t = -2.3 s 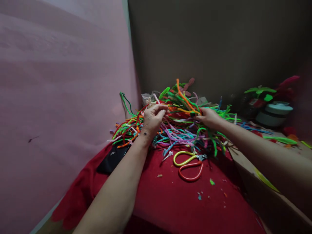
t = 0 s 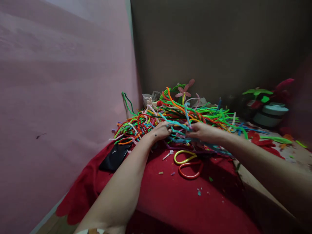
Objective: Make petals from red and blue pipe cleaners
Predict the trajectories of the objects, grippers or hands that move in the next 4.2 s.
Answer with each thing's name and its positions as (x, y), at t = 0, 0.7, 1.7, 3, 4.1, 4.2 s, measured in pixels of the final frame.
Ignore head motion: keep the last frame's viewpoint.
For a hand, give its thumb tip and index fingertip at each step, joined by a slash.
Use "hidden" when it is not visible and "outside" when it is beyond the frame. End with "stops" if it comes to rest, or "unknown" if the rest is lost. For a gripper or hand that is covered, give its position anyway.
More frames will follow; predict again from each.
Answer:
light blue pipe cleaner: (188, 120) (202, 121) (196, 118) (196, 114) (203, 120) (198, 117)
left hand: (217, 130)/(222, 129) (223, 124)/(217, 130) (232, 136)/(230, 135) (226, 120)/(225, 121) (262, 128)/(262, 134) (255, 126)/(255, 130)
right hand: (229, 137)/(235, 139) (241, 137)/(238, 137) (240, 135)/(235, 136) (238, 128)/(233, 135) (275, 135)/(265, 138) (287, 129)/(277, 132)

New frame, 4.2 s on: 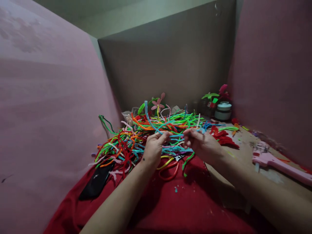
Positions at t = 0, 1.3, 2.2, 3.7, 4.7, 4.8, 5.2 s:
light blue pipe cleaner: (168, 135) (183, 138) (182, 134) (183, 134) (191, 138) stops
left hand: (215, 132)/(217, 135) (226, 140)/(227, 142) (230, 145)/(231, 142) (227, 141)/(224, 143) (229, 147)/(235, 147) (228, 146)/(232, 147) (227, 151)/(224, 156)
right hand: (235, 129)/(230, 133) (232, 140)/(228, 137) (229, 149)/(225, 139) (228, 153)/(231, 154) (231, 148)/(232, 153) (231, 149)/(233, 154) (231, 153)/(234, 159)

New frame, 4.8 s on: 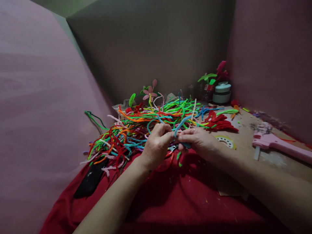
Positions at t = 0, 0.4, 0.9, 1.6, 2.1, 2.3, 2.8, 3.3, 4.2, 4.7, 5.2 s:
light blue pipe cleaner: (176, 131) (177, 132) (174, 139) (173, 132) (173, 134) (173, 138) (176, 145) (179, 147) (180, 146) (182, 150) (185, 139)
left hand: (219, 136)/(224, 137) (219, 142)/(215, 147) (217, 134)/(216, 133) (217, 134)/(213, 140) (215, 138)/(211, 145) (219, 141)/(214, 148) (219, 139)/(217, 144) (219, 136)/(218, 144) (220, 134)/(218, 138) (222, 134)/(217, 140) (221, 131)/(220, 136)
right hand: (222, 139)/(225, 144) (222, 144)/(226, 149) (223, 137)/(223, 143) (219, 139)/(220, 144) (222, 138)/(217, 137) (220, 139)/(216, 139) (218, 143)/(222, 146) (215, 145)/(219, 151) (215, 146)/(219, 153) (216, 146)/(218, 152) (220, 135)/(220, 137)

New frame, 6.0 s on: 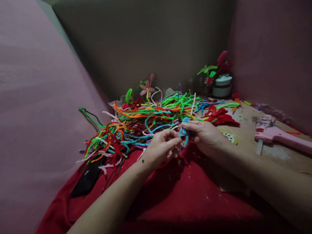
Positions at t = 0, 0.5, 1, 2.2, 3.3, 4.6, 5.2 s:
light blue pipe cleaner: (184, 131) (185, 129) (183, 131) (183, 131) (181, 131) (183, 131) (175, 128)
left hand: (228, 139)/(224, 139) (225, 144)/(234, 143) (224, 138)/(228, 137) (228, 136)/(217, 128) (225, 139)/(221, 123) (226, 134)/(226, 138) (219, 134)/(216, 136)
right hand: (225, 124)/(228, 126) (226, 121)/(230, 124) (221, 131)/(224, 133) (220, 132)/(221, 134) (220, 132)/(221, 133) (224, 123)/(226, 131) (222, 126)/(226, 127)

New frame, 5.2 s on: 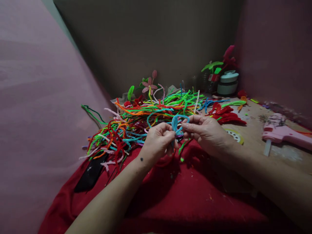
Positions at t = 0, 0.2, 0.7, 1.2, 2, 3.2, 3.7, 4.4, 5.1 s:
light blue pipe cleaner: (177, 125) (179, 125) (178, 127) (178, 129) (177, 128) (180, 126) (181, 127) (187, 136) (184, 138)
left hand: (222, 132)/(219, 134) (224, 133)/(221, 136) (223, 137)/(221, 137) (221, 139)/(222, 137) (220, 137)/(221, 137) (221, 133)/(221, 135) (226, 132)/(223, 129) (222, 146)/(220, 154) (232, 139)/(224, 146)
right hand: (226, 124)/(229, 124) (226, 123)/(230, 124) (225, 132)/(223, 132) (226, 132)/(227, 137) (226, 132)/(227, 138) (226, 126)/(229, 136) (224, 127)/(224, 133) (227, 123)/(230, 126) (224, 127)/(224, 129)

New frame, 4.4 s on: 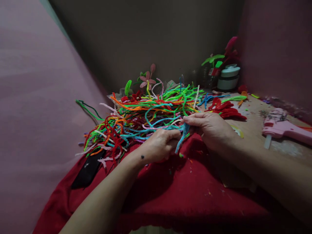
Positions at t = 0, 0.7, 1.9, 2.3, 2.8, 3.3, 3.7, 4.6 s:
light blue pipe cleaner: (184, 131) (181, 133) (176, 137) (175, 136) (175, 132) (177, 132) (176, 136) (176, 136)
left hand: (221, 142)/(219, 150) (231, 135)/(223, 141) (220, 128)/(219, 131) (220, 127)/(215, 133) (225, 127)/(221, 131) (228, 128)/(217, 136) (226, 129)/(217, 136) (224, 127)/(217, 133)
right hand: (226, 118)/(229, 122) (223, 122)/(223, 125) (218, 134)/(221, 143) (217, 138)/(221, 149) (221, 131)/(223, 137) (227, 133)/(227, 141) (226, 138)/(224, 142) (216, 138)/(229, 145)

